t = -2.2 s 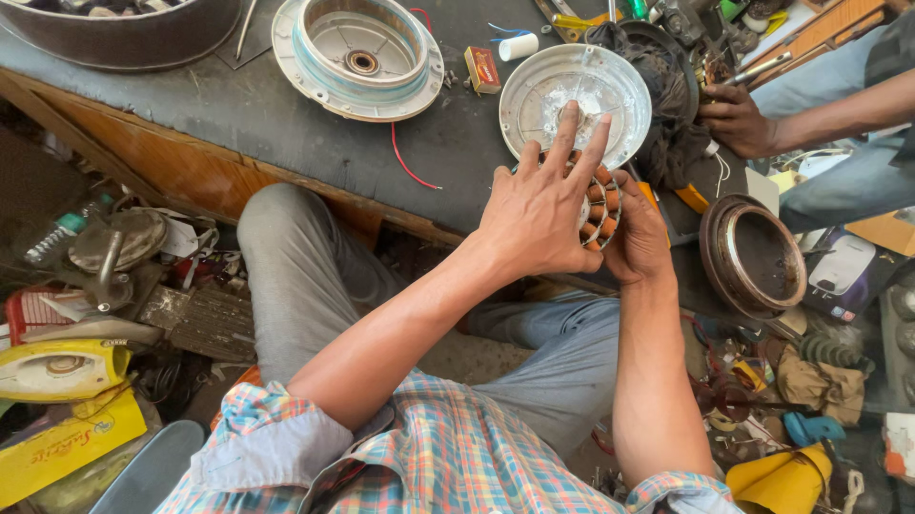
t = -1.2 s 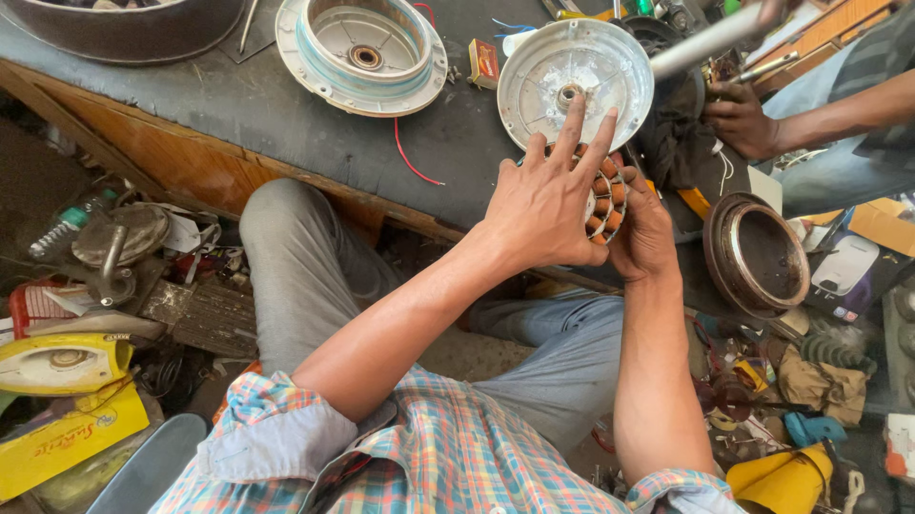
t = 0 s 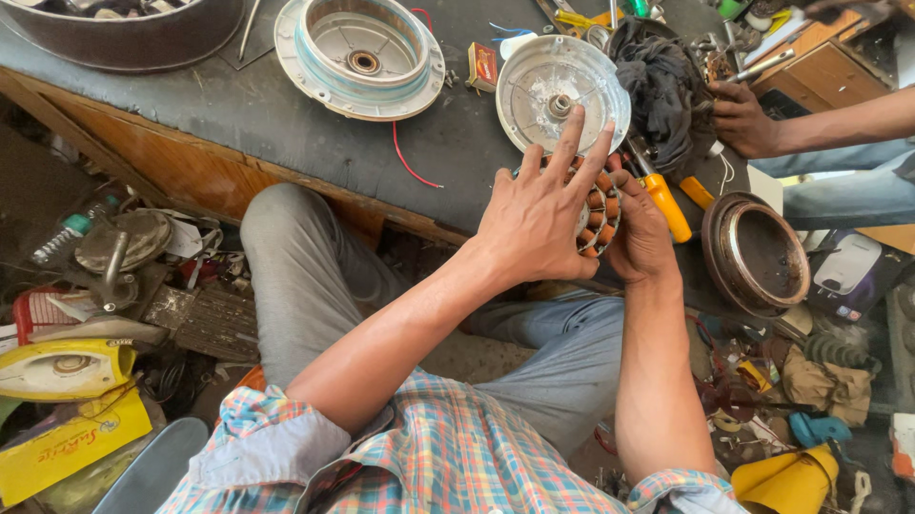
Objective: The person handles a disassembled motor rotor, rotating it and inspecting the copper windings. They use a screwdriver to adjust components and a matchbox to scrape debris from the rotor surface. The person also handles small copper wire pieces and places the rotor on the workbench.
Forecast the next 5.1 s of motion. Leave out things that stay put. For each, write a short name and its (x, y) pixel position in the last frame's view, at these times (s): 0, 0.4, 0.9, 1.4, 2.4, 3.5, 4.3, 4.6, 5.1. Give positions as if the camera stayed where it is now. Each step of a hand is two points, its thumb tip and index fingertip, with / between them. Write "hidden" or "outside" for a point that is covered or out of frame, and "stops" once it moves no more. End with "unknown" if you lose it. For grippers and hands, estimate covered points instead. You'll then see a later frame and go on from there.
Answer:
motor rotor with copper windings: (593, 208) (593, 214) (595, 218) (595, 223) (554, 227) (509, 216) (514, 216) stops
left hand: (578, 262)/(610, 125) (577, 266)/(610, 130) (575, 268)/(616, 135) (574, 269)/(615, 137) (550, 259)/(531, 167) (515, 277)/(476, 176) (514, 283)/(485, 184) stops
right hand: (622, 192)/(609, 176) (619, 198)/(613, 178) (618, 191)/(609, 185) (627, 210)/(614, 195) (543, 256)/(563, 218) (536, 256)/(539, 215) (566, 261)/(570, 236) (553, 265)/(560, 238) (528, 271)/(532, 255)

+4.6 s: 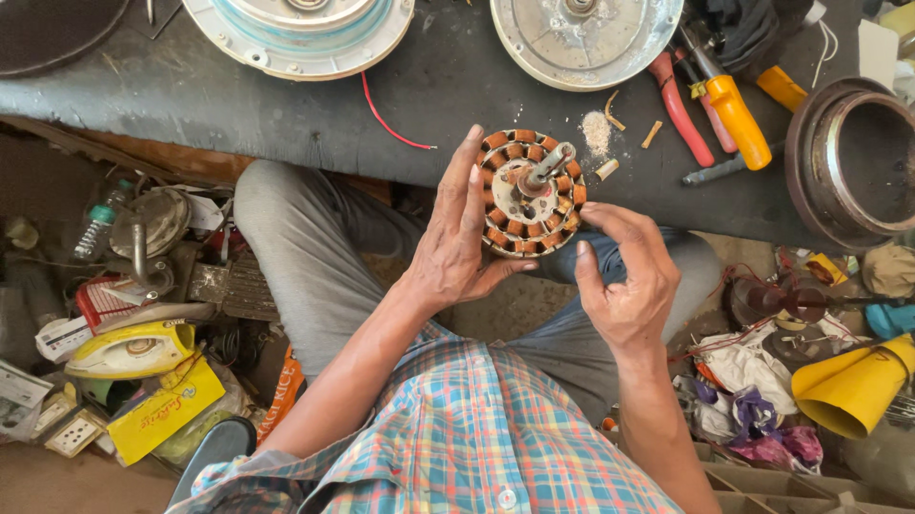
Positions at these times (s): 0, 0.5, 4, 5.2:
motor rotor with copper windings: (528, 193) (530, 195) (522, 137) (523, 140)
left hand: (540, 269)/(481, 170) (539, 268)/(483, 170) (515, 213)/(499, 102) (522, 215)/(505, 109)
right hand: (587, 243)/(593, 210) (553, 256)/(555, 240) outside (583, 206)/(609, 176)

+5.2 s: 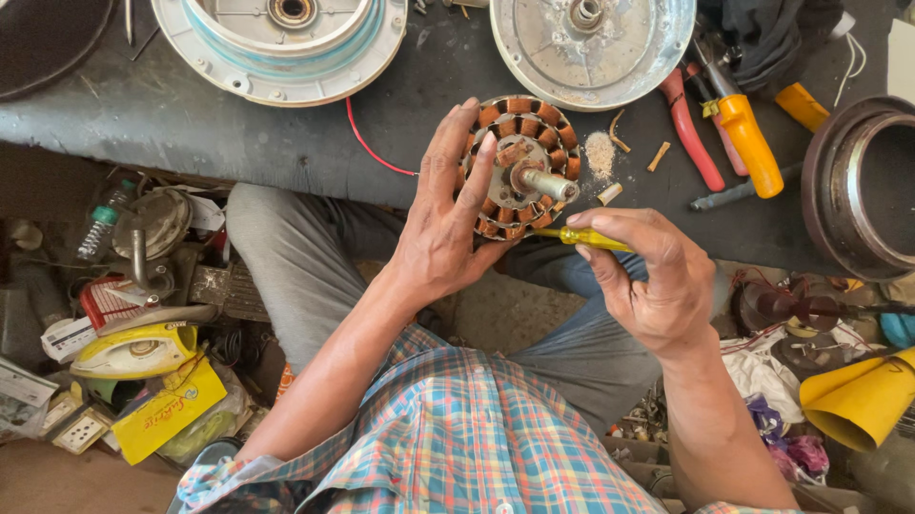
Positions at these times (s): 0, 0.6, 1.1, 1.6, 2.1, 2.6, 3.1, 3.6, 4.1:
motor rotor with copper windings: (518, 167) (520, 167) (521, 165) (523, 182) (530, 229) (551, 247) (542, 236) (549, 227) (555, 221)
yellow tester screwdriver: (583, 237) (567, 240) (550, 243) (609, 286) (763, 322) (662, 328) (604, 339) (574, 367) (558, 343)
left hand: (519, 237)/(495, 143) (520, 231)/(495, 139) (524, 230)/(499, 123) (531, 241)/(475, 96) (469, 289)/(496, 158) (445, 256)/(568, 205) (427, 240)/(563, 199) (433, 237)/(556, 215) (440, 235)/(555, 220)
right hand: (579, 241)/(605, 217) (564, 242)/(581, 222) (552, 252)/(555, 233) (591, 281)/(624, 266) (754, 336)/(893, 300) (637, 332)/(745, 329) (574, 339)/(664, 339) (533, 352)/(612, 376) (521, 337)/(595, 347)

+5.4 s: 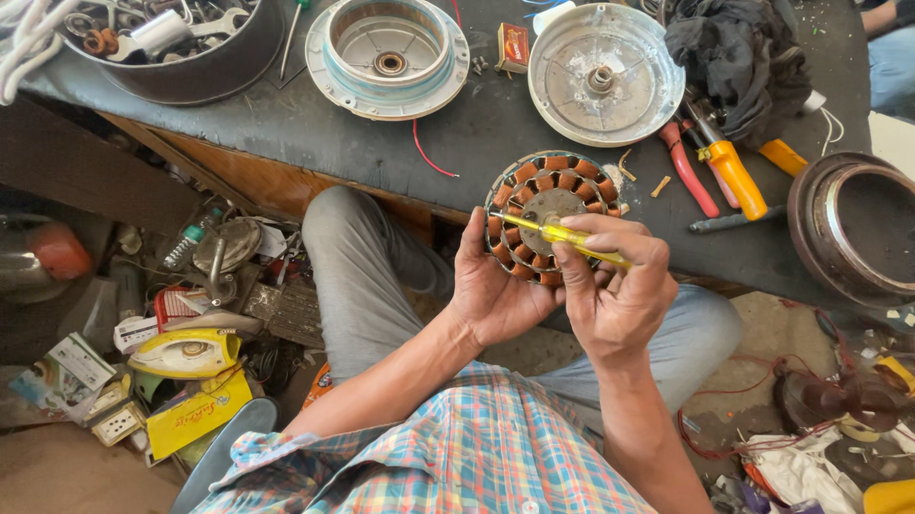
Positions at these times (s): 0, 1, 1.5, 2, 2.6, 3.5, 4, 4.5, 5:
motor rotor with copper windings: (552, 213) (558, 258) (566, 257) (570, 252) (563, 246) (546, 207) (543, 198) (543, 194) (530, 187)
yellow tester screwdriver: (563, 237) (547, 234) (550, 239) (571, 222) (586, 232) (604, 239) (588, 208) (589, 174) (573, 156)
left hand: (473, 206)/(563, 200) (496, 206)/(580, 207) (505, 205)/(597, 226) (510, 205)/(594, 220) (520, 208)/(594, 220) (522, 195)/(545, 182) (530, 185)/(537, 181) (523, 175)/(550, 171) (510, 191)/(546, 208)
right hand: (561, 247)/(600, 238) (555, 226)/(524, 204) (561, 225)/(534, 209) (566, 219)/(552, 195) (564, 226)/(569, 204) (574, 202)/(582, 175) (562, 177)/(568, 168) (561, 156)/(568, 143) (547, 143)/(551, 136)

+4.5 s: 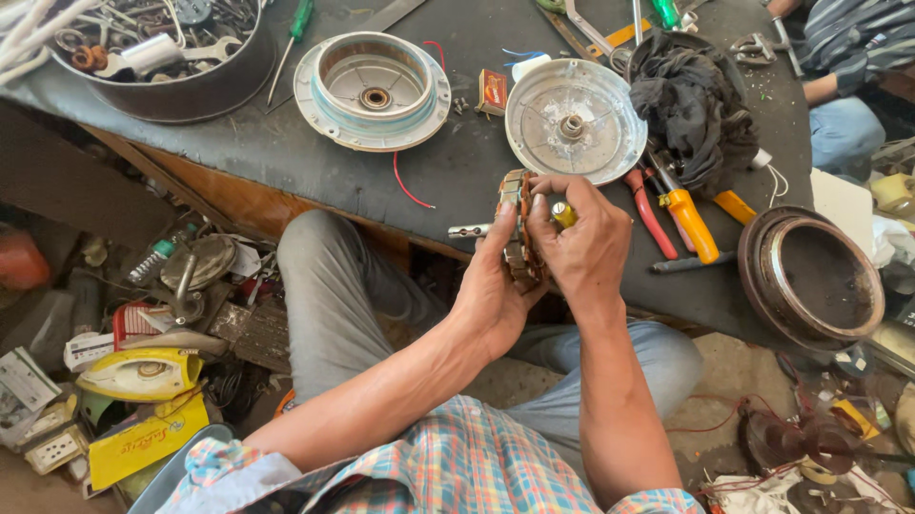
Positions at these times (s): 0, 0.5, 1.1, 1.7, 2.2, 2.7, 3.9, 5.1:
motor rotor with copper windings: (520, 228) (507, 220) (518, 213) (511, 216) (519, 210) (522, 193) (555, 160) (553, 138)
yellow tester screwdriver: (562, 213) (548, 195) (601, 204) hidden hidden (597, 122) stops
red and yellow matchbox: (492, 91) (492, 91) (492, 91) (492, 91) (492, 91) (492, 91) hidden (564, 62)
shallow silver motor cover: (575, 123) (575, 123) (575, 123) (562, 118) (544, 64) (554, 47) stops
left hand: (502, 210)/(527, 208) (489, 224)/(523, 241) (498, 219)/(513, 261) (512, 232)/(448, 147) (523, 234)/(474, 112) (515, 225)/(491, 107) (485, 88)/(496, 66) (553, 42)/(588, 36)
right hand: (537, 195)/(544, 183) (524, 182)/(528, 176) (585, 203)/(595, 186) (573, 185)/(591, 174) (565, 121)/(581, 106) (504, 275)/(554, 152) (533, 229)/(580, 113) (562, 172)/(573, 113)

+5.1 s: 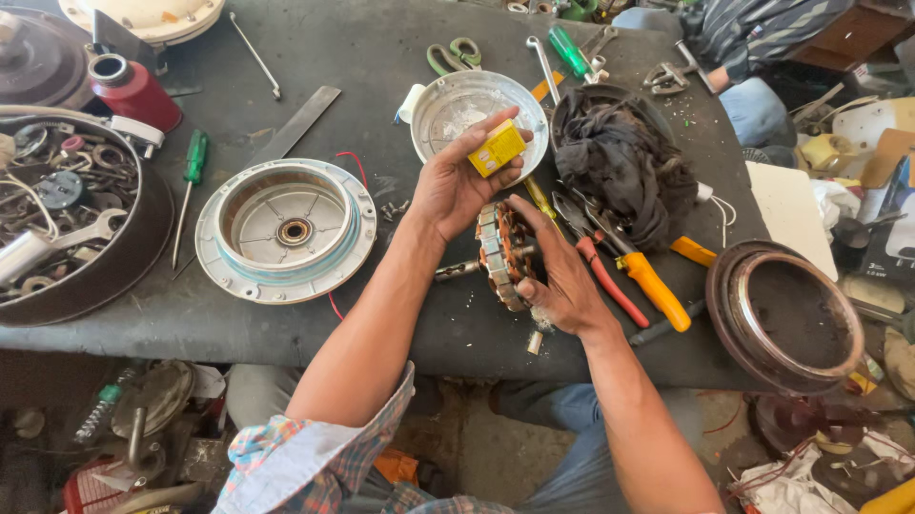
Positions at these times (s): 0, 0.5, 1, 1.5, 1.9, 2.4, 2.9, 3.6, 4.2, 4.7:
motor rotor with copper windings: (506, 256) (502, 237) stops
red and yellow matchbox: (496, 147) (485, 146) (474, 145) (474, 150) (478, 151) (479, 153) (484, 153) (482, 148) stops
left hand: (479, 131)/(514, 111) (471, 135)/(496, 101) (458, 121)/(478, 108) (458, 131)/(463, 122) (457, 135)/(458, 124) (462, 135)/(457, 119) (462, 133)/(485, 121) (463, 134)/(481, 118) (449, 123)/(490, 108) (469, 131)/(487, 105)
right hand: (524, 289)/(518, 198) (534, 233)/(522, 182) (516, 154)/(507, 124) (487, 166)/(484, 136) (513, 158)/(506, 147) (497, 172)/(499, 158) (504, 170)/(504, 154) (510, 173)/(511, 152) (539, 168)/(523, 125) (546, 170)/(527, 136)

